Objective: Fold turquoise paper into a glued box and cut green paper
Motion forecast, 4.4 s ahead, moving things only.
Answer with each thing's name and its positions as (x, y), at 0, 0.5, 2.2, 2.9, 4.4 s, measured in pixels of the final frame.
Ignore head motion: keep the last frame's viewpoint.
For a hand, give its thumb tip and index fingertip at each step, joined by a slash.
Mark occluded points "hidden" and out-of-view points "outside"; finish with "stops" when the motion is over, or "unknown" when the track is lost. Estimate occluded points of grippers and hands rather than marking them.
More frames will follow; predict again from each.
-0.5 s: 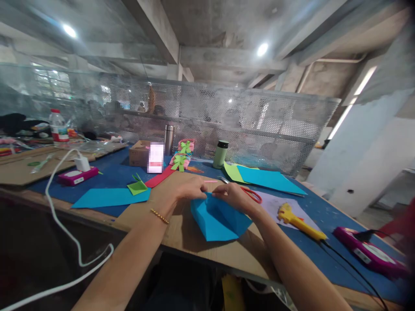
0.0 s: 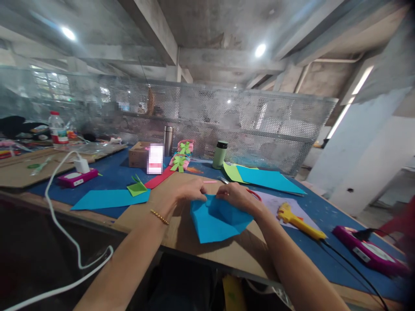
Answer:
right hand: (219, 196)/(217, 198) (221, 198)/(221, 203) (221, 197)/(230, 202) (219, 199)/(227, 205) (216, 199)/(216, 203)

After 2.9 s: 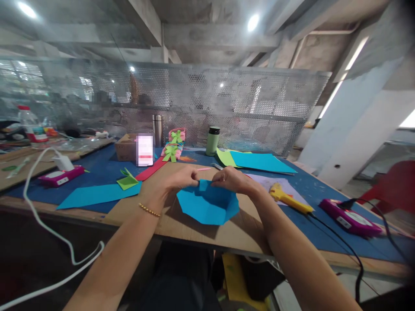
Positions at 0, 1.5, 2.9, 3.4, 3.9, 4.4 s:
creased turquoise paper box: (207, 203) (206, 204) (220, 188) (216, 193) (214, 206) (210, 209)
left hand: (196, 185)/(196, 185) (198, 185)/(194, 186) (207, 176)/(214, 165) (205, 162)/(208, 165) (204, 179)/(203, 178) (199, 184)/(196, 186)
right hand: (212, 185)/(220, 190) (209, 185)/(210, 189) (218, 164)/(212, 166) (214, 165)/(218, 173) (214, 178)/(213, 182) (208, 183)/(210, 188)

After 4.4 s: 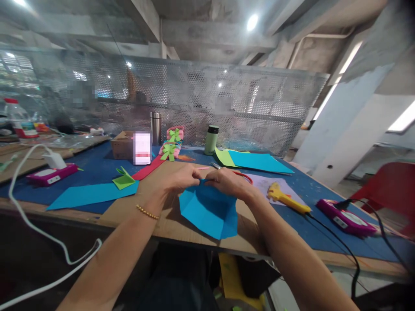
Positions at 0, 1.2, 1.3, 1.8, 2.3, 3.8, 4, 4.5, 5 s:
right hand: (207, 182)/(209, 188) (205, 184)/(211, 191) (204, 183)/(212, 191) (202, 179)/(214, 186) (202, 182)/(209, 188) (206, 183)/(221, 186) (211, 186)/(224, 190) (211, 188)/(220, 190) (207, 191)/(222, 190)

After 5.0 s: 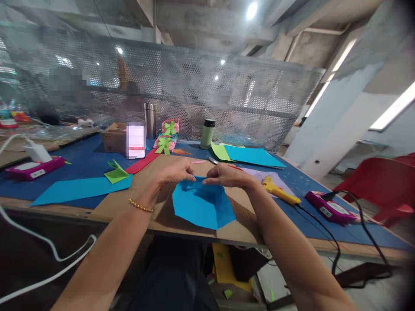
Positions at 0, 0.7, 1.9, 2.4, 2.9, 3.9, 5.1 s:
creased turquoise paper box: (202, 203) (199, 197) (201, 203) (196, 201) (192, 204) stops
right hand: (203, 184)/(218, 183) (207, 176)/(219, 183) (203, 182)/(212, 185) (207, 183)/(209, 187) (205, 183)/(206, 187) (210, 185)/(212, 188) (204, 188)/(218, 186)

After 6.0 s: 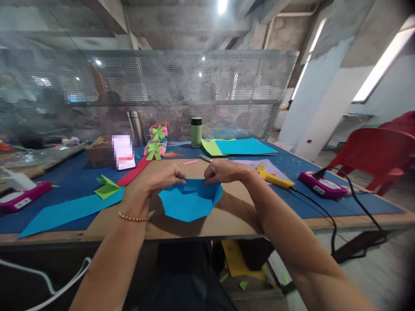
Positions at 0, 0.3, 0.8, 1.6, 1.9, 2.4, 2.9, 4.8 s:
creased turquoise paper box: (191, 200) (188, 206) (192, 207) (196, 210) (190, 213) (183, 207) (190, 210) (190, 170)
left hand: (184, 184)/(172, 184) (189, 190)/(179, 189) (187, 189)/(176, 188) (188, 187)/(177, 189) (191, 185)/(177, 187) (190, 186)/(178, 188) (191, 186)/(182, 190) (180, 165)/(180, 167)
right hand: (206, 185)/(219, 181) (204, 186)/(216, 183) (204, 191)/(213, 186) (199, 193)/(210, 185) (197, 191)/(207, 187) (197, 185)/(208, 185) (196, 186)/(204, 187) (202, 149)/(197, 143)

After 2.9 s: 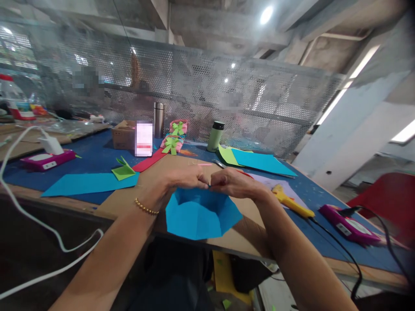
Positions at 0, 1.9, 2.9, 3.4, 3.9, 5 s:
creased turquoise paper box: (201, 213) (206, 173) (201, 183) (201, 187) (204, 190) (214, 198)
left hand: (206, 189)/(197, 191) (197, 165)/(196, 167) (192, 175)/(184, 178) unknown
right hand: (211, 190)/(219, 194) (225, 154)/(219, 148) (212, 176)/(220, 181) (214, 170)/(205, 168) (210, 176)/(201, 174) (220, 190)/(207, 193)

